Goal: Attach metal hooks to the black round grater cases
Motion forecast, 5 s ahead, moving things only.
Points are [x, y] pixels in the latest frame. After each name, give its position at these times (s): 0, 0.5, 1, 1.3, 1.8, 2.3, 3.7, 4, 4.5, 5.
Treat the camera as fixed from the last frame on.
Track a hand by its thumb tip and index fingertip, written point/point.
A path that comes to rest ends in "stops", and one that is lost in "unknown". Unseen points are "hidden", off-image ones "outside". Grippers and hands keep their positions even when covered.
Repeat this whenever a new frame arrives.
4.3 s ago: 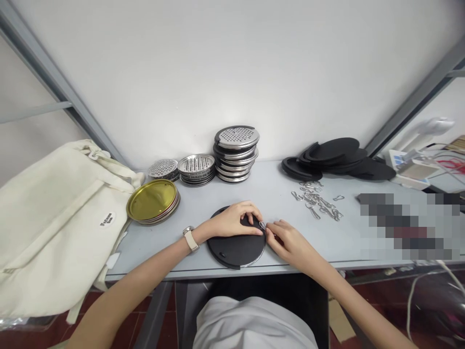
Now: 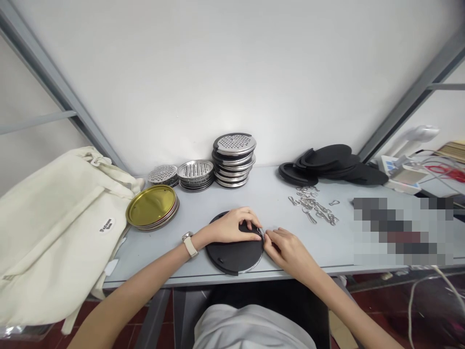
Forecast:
left hand: [261, 240]/[263, 231] [261, 242]/[266, 221] [261, 240]/[266, 226] [261, 240]/[265, 228] [261, 239]/[264, 227] [261, 241]/[265, 227] stops

